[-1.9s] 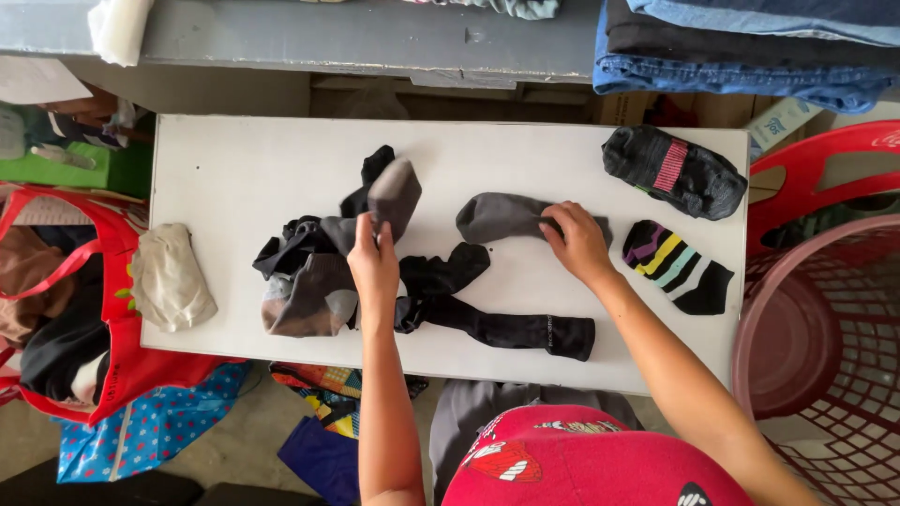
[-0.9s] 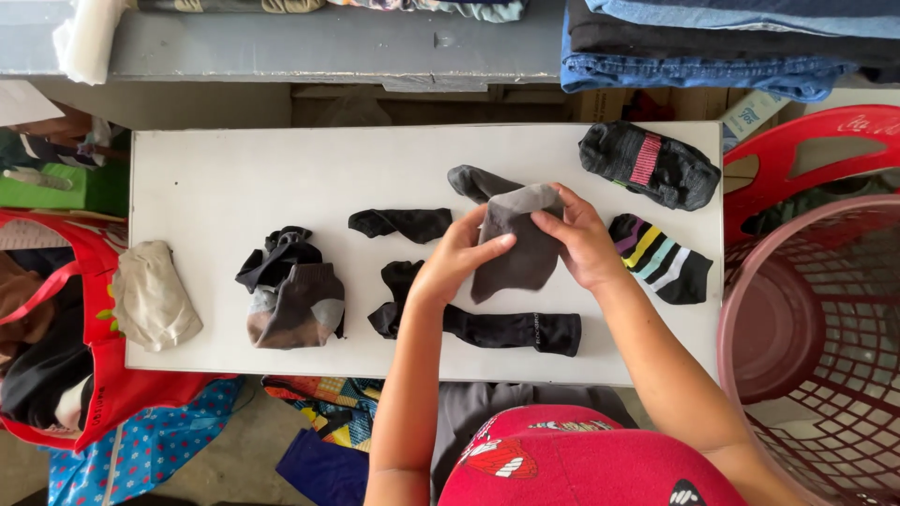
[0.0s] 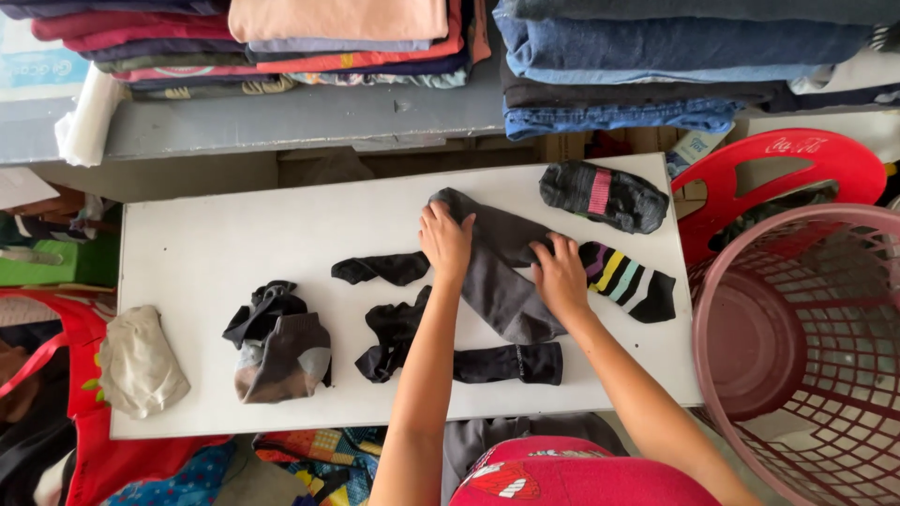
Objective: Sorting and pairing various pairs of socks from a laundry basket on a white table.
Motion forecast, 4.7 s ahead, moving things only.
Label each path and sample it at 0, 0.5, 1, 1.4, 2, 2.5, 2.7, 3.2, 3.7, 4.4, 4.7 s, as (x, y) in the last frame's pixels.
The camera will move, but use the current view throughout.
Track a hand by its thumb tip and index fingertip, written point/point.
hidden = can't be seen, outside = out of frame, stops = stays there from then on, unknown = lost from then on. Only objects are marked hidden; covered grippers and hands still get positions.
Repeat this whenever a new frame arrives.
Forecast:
gray sock with light heel and toe: (499, 292) (503, 304) (499, 304) (494, 252) (476, 233) stops
short black sock: (380, 268) (380, 268) (380, 268) (380, 268) (392, 281) (415, 287) (423, 283) (444, 306) (450, 296) (449, 313) (440, 310)
left hand: (474, 218)/(452, 211) (447, 216)/(427, 209) (468, 264)/(447, 251) (435, 228)/(422, 227) (387, 284)/(383, 279) (442, 279)/(431, 280) (462, 292)/(452, 282) (448, 300)/(443, 288) (449, 291)/(460, 290) (455, 270)/(474, 274) (478, 273)/(487, 283)
right hand: (535, 268)/(534, 243) (540, 258)/(555, 244) (530, 314)/(546, 290) (550, 262)/(559, 246) (454, 290)/(460, 273) (450, 298)/(453, 275) (469, 286)/(465, 264) (493, 278)/(480, 273) (491, 272)/(494, 263) (484, 302)/(465, 294) (504, 287)/(459, 289)

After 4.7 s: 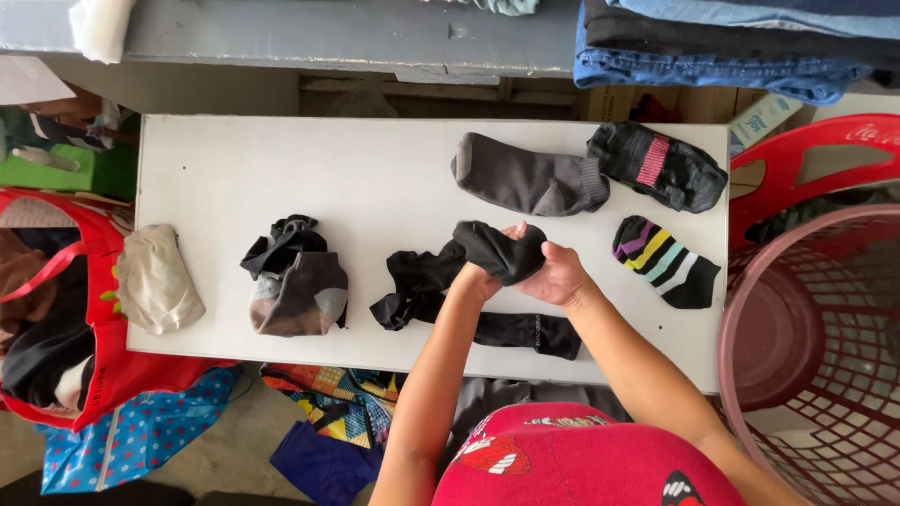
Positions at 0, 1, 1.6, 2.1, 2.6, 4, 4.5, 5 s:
short black sock: (501, 250) (534, 253) (547, 259) stops
black ankle sock: (425, 268) (450, 259) (456, 288) (472, 259) (514, 263) (541, 227) (527, 233) (523, 242)
left hand: (520, 226)/(527, 238) (457, 261)/(460, 238) (445, 244)/(448, 246) (460, 242)/(459, 213) (478, 267)/(457, 218) (465, 216)/(464, 216) (450, 223)/(448, 222) (445, 236)/(449, 234)
right hand: (552, 241)/(501, 239) (581, 275)/(580, 260) (481, 257)/(470, 250) (507, 231)/(473, 249) (513, 259)/(504, 243) (598, 211)/(599, 197) (585, 220)/(585, 207) (574, 225)/(571, 208)

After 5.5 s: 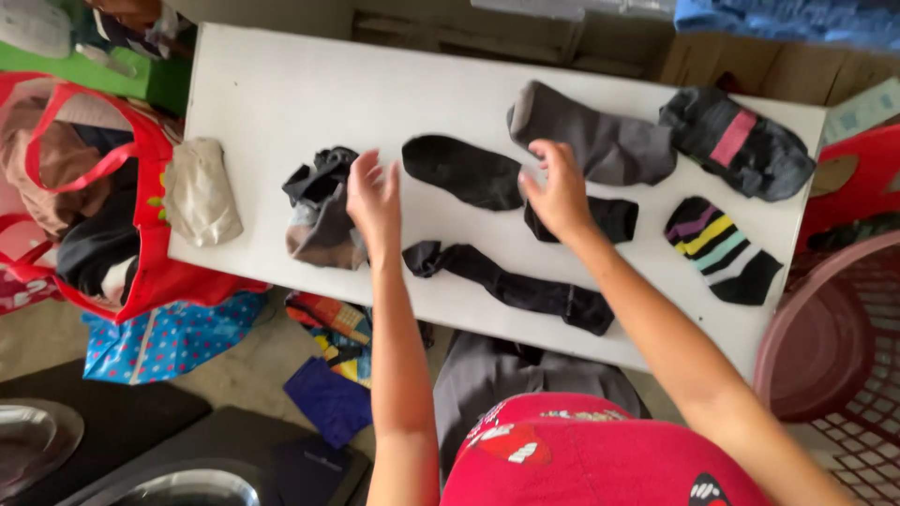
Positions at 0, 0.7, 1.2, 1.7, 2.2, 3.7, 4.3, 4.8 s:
black ankle sock: hidden hidden (408, 211) hidden hidden (394, 191) (389, 209) (458, 214)
gray and brown patterned sock: (326, 233) (399, 207) (418, 258) (419, 273) (420, 277) (414, 270) (399, 266) (399, 266)
long black sleeve sock: (318, 177) (318, 177) (352, 180) (331, 180) (324, 195) (323, 180) stops
left hand: (396, 166)/(383, 159) (394, 211)/(385, 196) (365, 207)/(351, 169) (331, 155)/(332, 168) (278, 152)/(268, 156) (382, 176)/(381, 167) (388, 166)/(385, 169) (455, 219)/(454, 210)
right hand: (526, 174)/(535, 149) (456, 224)/(456, 221) (475, 241)/(468, 231) (484, 253)/(478, 244) (482, 249)/(475, 234) (476, 241)/(470, 234) (442, 222)/(462, 188) (471, 217)/(468, 208)

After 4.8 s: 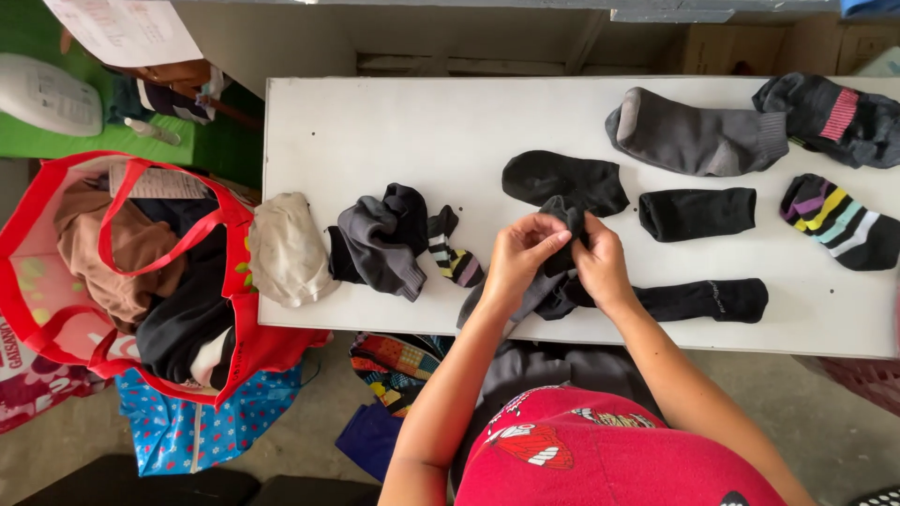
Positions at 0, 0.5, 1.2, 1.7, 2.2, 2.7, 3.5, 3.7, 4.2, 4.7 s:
black ankle sock: (561, 232) (563, 226) (550, 227) (590, 254) (634, 261) (614, 216) (598, 160) (578, 182) (578, 191) (578, 191)
gray and brown patterned sock: (523, 298) (523, 298) (523, 298) (523, 298) (523, 298) (523, 298) (523, 298) (523, 298) (523, 298) (530, 272)
left hand: (566, 237)/(562, 228) (542, 227)/(541, 223) (528, 226)/(534, 222) (565, 242)/(574, 249) (632, 243)/(630, 268) (564, 200)/(593, 197) (504, 137)/(518, 141) (499, 149)/(506, 151) (491, 204)/(479, 195) (508, 253)/(499, 238)
right hand: (570, 233)/(565, 225) (585, 216)/(576, 215) (578, 230)/(572, 232) (613, 243)/(619, 238) (636, 238)/(625, 226) (698, 188)/(597, 199) (674, 166)/(673, 166) (645, 190)/(651, 180) (573, 290)/(581, 254) (589, 287)/(594, 281)

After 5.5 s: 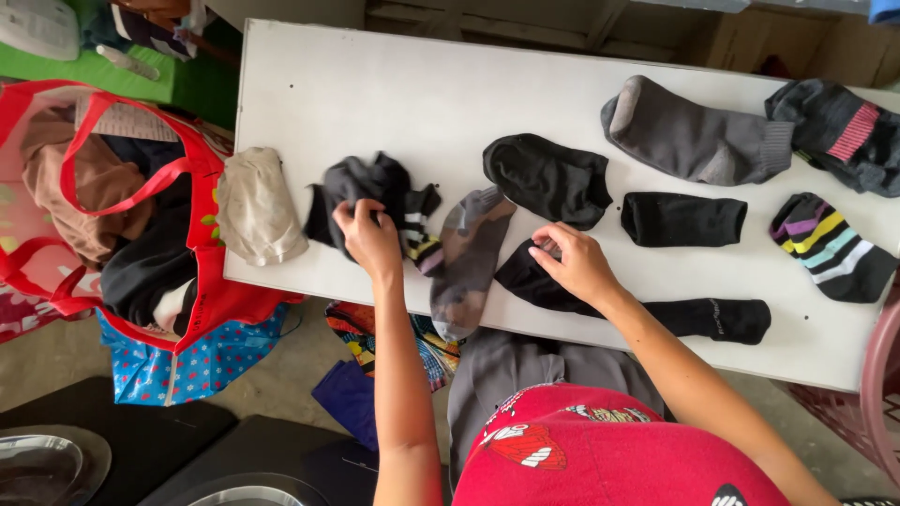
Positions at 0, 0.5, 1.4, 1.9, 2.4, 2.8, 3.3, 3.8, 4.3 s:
plain gray sock: (359, 194) (460, 209) (517, 263) (529, 259) (529, 259) (529, 259) (529, 259) (529, 259) (528, 244)
long black sleeve sock: (385, 183) (385, 183) (433, 163) (480, 156) (507, 156) (484, 152) (420, 156) (436, 136) (430, 134)
left hand: (379, 212)/(370, 206) (434, 249)/(436, 242) (409, 157)/(408, 134) (448, 161)/(460, 149) (472, 138)/(448, 106) (411, 98)/(392, 52) (253, 149)/(237, 126) (352, 207)/(317, 200) (478, 219)/(476, 208)
right hand: (533, 252)/(539, 240) (531, 239)/(530, 200) (523, 253)/(528, 230) (544, 207)/(542, 201) (547, 139)/(526, 142) (549, 178)/(535, 173) (584, 138)/(575, 132) (537, 43)/(539, 21) (550, 197)/(553, 187)

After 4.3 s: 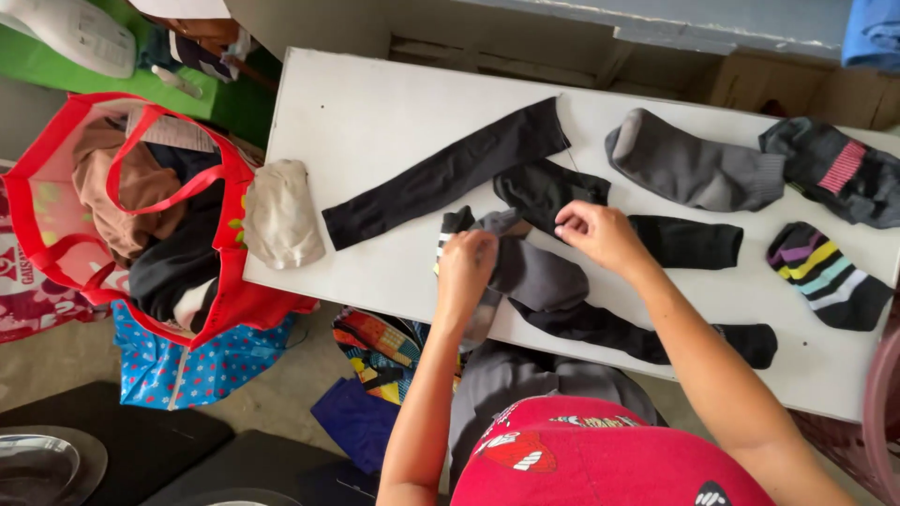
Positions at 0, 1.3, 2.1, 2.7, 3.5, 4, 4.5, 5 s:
plain gray sock: (536, 273) (614, 289) stops
long black sleeve sock: (636, 340) (596, 322) (441, 188) stops
multicolor striped black sock: (450, 236) (450, 236) (450, 236) (450, 236) (540, 267) (652, 282) (721, 320) (700, 357)
left hand: (489, 248)/(488, 238) (547, 305)/(533, 290) (306, 221)/(293, 203) (393, 221)/(378, 219) (547, 260)/(548, 250) (626, 268)/(621, 258) (721, 330)/(708, 332) (678, 352)/(682, 353)
right hand: (557, 234)/(560, 225) (572, 335)/(566, 311) (568, 152)/(555, 137) (526, 166)/(527, 144) (572, 245)/(572, 229) (688, 293)/(698, 287) (736, 352)/(758, 342) (685, 374)/(697, 377)

